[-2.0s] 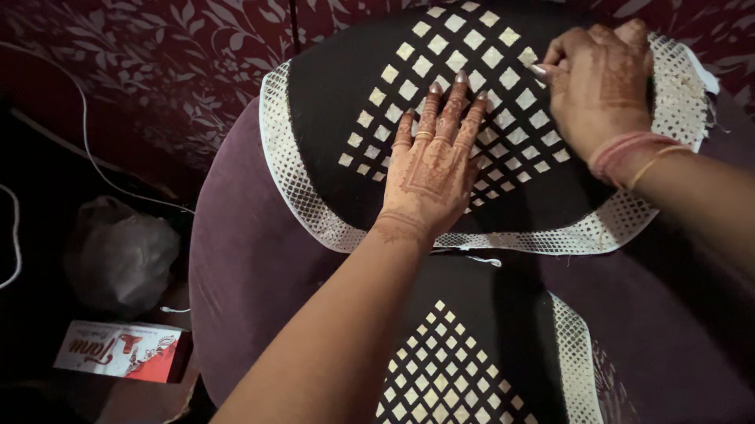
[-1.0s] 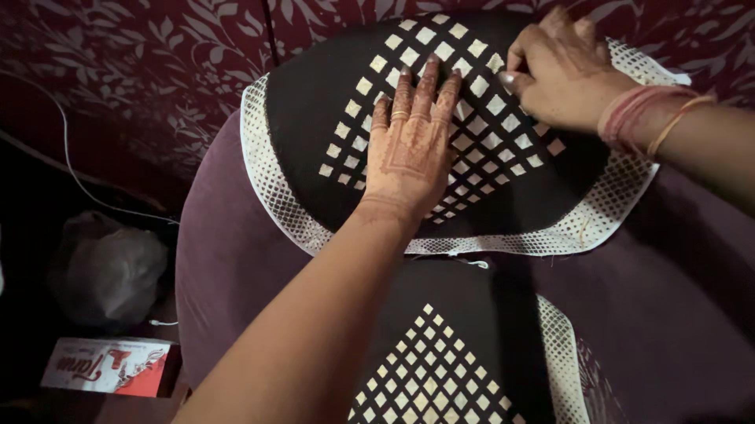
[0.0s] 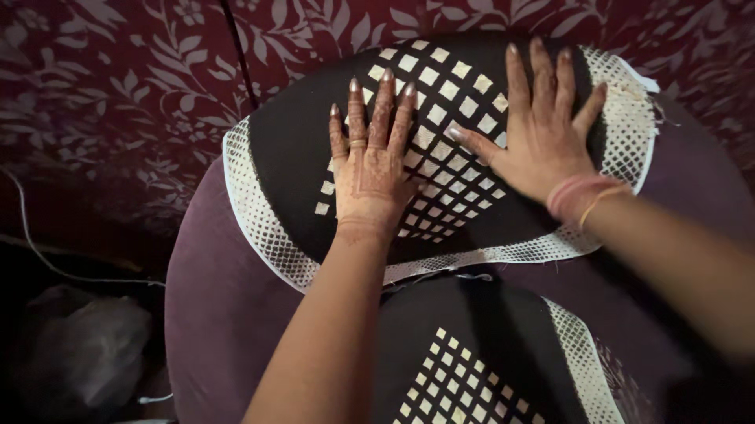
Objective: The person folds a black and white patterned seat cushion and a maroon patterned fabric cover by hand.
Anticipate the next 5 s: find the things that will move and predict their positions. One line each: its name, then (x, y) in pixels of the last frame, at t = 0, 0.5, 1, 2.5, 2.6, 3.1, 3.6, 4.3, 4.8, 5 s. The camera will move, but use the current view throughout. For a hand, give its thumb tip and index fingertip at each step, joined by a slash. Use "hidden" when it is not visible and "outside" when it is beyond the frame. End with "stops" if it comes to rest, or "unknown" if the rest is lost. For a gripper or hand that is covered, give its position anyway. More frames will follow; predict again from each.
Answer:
black cloth cover with white diamond pattern and border: (436, 159) (436, 159) (453, 155) (473, 167) (472, 168) (452, 155) (443, 154) (437, 167) (445, 168) (435, 171)
left hand: (425, 188)/(409, 85) (403, 178)/(410, 100) (404, 184)/(406, 102) (454, 162)/(495, 121) (462, 160)/(490, 133) (470, 164)/(487, 143) (476, 186)/(466, 139) (513, 166)/(493, 135) (514, 167)/(488, 153) (509, 192)/(479, 172)
right hand: (456, 135)/(519, 46) (546, 153)/(681, 119) (548, 143)/(539, 165) (525, 175)/(498, 219) (519, 186)/(491, 231) (519, 182)/(502, 219) (514, 118)/(530, 122) (489, 129)/(476, 137) (478, 119)/(467, 166) (469, 132)/(443, 168)

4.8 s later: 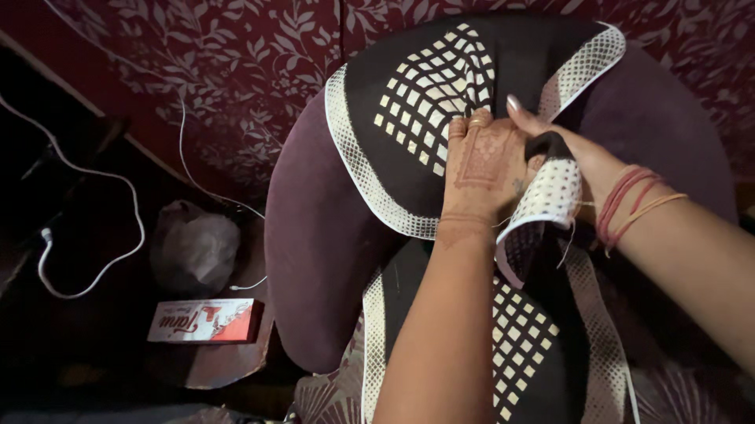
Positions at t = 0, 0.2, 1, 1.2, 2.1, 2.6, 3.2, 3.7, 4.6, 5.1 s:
black cloth cover with white diamond pattern and border: (470, 124) (465, 124) (444, 147) (440, 154) (449, 169) (444, 177) (432, 156) (427, 162) (444, 169) (440, 183)
left hand: (547, 149)/(522, 138) (540, 172)/(513, 155) (507, 184)/(485, 168) (503, 193)/(480, 178) (506, 233)/(487, 203) (414, 214)/(426, 175) (474, 172)/(424, 158) (477, 154)/(431, 174) (445, 151)/(438, 177) (431, 165)/(427, 197)
right hand: (510, 101)/(499, 145) (502, 114)/(477, 147) (489, 150)/(493, 167) (490, 155)/(496, 172) (490, 191)/(487, 182) (490, 190)/(482, 182) (473, 210)/(462, 185) (467, 220)/(451, 199) (460, 218)/(447, 197) (487, 192)/(480, 193)

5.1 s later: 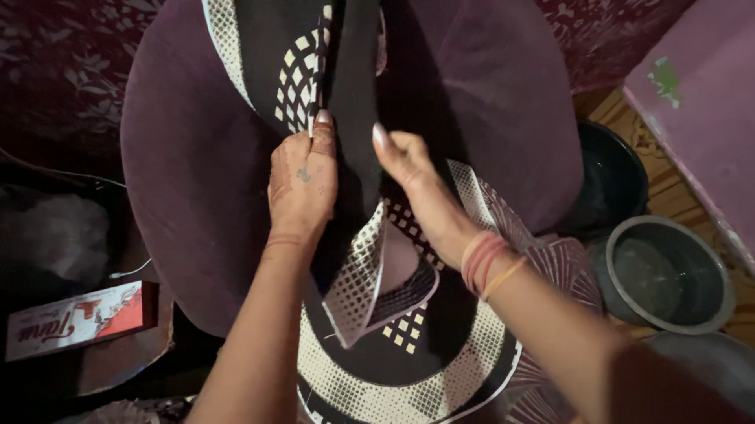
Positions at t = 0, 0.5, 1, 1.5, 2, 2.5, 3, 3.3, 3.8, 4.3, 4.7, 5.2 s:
black cloth cover with white diamond pattern and border: (336, 135) (335, 133) (315, 156) (320, 307) (314, 305) (312, 307) (314, 308) (313, 309) (317, 318) (319, 308) (330, 301) (335, 302)
left hand: (320, 116)/(326, 154) (319, 142)/(325, 183) (316, 175)/(325, 207) (302, 317)/(294, 333) (295, 315)/(288, 334) (297, 314)/(292, 333) (199, 289)/(258, 284) (194, 291)/(240, 286) (288, 294)/(212, 247) (207, 312)/(212, 301) (260, 290)/(182, 275) (319, 311)/(286, 269)
right hand: (387, 142)/(384, 141) (327, 92)/(340, 88) (333, 133)/(316, 141) (325, 262)/(338, 240) (316, 262)/(333, 239) (318, 262)/(334, 237) (314, 254)/(312, 245) (307, 248)/(311, 244) (297, 310)/(287, 248) (370, 194)/(356, 177) (401, 223)/(425, 150) (376, 282)/(380, 226)

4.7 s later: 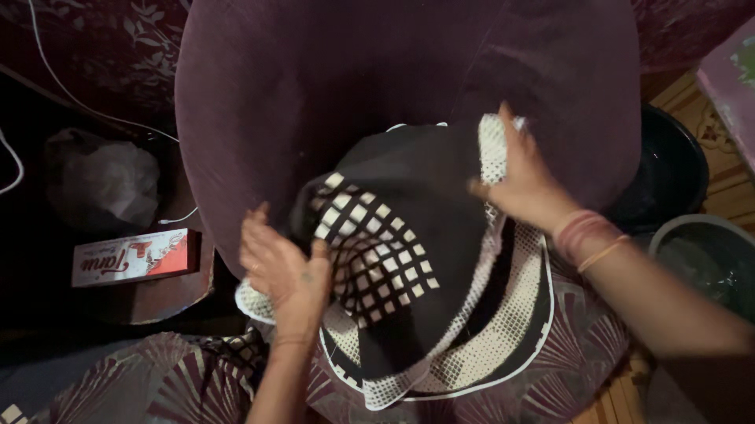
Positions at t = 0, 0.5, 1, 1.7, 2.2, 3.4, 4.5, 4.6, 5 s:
black cloth cover with white diamond pattern and border: (389, 253) (388, 255) (394, 276) (396, 302) (377, 318) (372, 284) (421, 275) (435, 232) (432, 243)
left hand: (319, 237)/(246, 216) (373, 264)/(342, 219) (370, 255)/(340, 209) (357, 275)/(328, 228) (354, 280)/(324, 231) (351, 286)/(334, 242) (321, 265)/(308, 209) (333, 271)/(305, 212) (333, 260)/(304, 200)
right hand: (466, 179)/(502, 100) (430, 239)/(438, 183) (423, 237)/(438, 163) (453, 208)/(453, 173) (382, 318)/(379, 239) (391, 281)/(378, 248) (448, 269)/(389, 258) (465, 215)/(413, 182) (452, 278)/(422, 262)

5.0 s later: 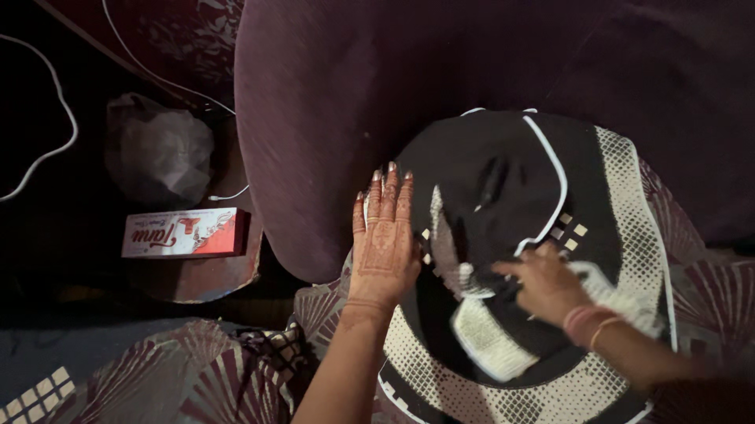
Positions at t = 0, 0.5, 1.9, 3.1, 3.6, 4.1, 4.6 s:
black cloth cover with white diamond pattern and border: (513, 247) (537, 154) (581, 33) (576, 32) (569, 31) (560, 25) (562, 17)
left hand: (419, 243)/(404, 177) (415, 225)/(404, 157) (466, 87)/outside (437, 85)/outside (437, 83)/outside (450, 111)/outside (445, 115)/outside
right hand: (533, 287)/(498, 265) (586, 134)/(535, 93) (501, 19)/outside (503, 61)/outside (503, 43)/outside (482, 36)/outside (524, 25)/outside

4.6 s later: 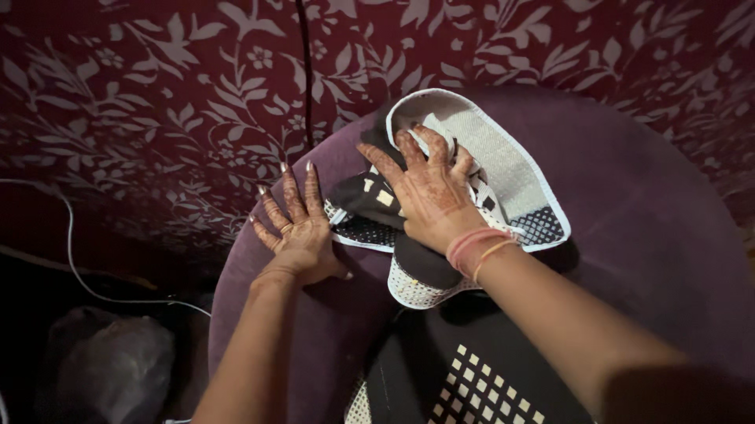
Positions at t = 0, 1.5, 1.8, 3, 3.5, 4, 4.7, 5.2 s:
black cloth cover with white diamond pattern and border: (446, 200) (443, 232) (475, 302) (509, 269) (460, 177) (436, 211) (388, 205) (374, 267)
left hand: (356, 276)/(305, 167) (345, 270)/(296, 172) (349, 272)/(292, 174) (351, 267)/(300, 167) (352, 256)/(310, 157) (357, 280)/(301, 202) (300, 309)/(270, 253) (312, 315)/(275, 243)
right hand: (417, 202)/(367, 146) (439, 232)/(408, 197) (464, 291)/(425, 268) (502, 257)/(469, 224) (409, 142)/(435, 80) (418, 203)/(386, 152) (363, 186)/(336, 124) (363, 271)/(311, 258)

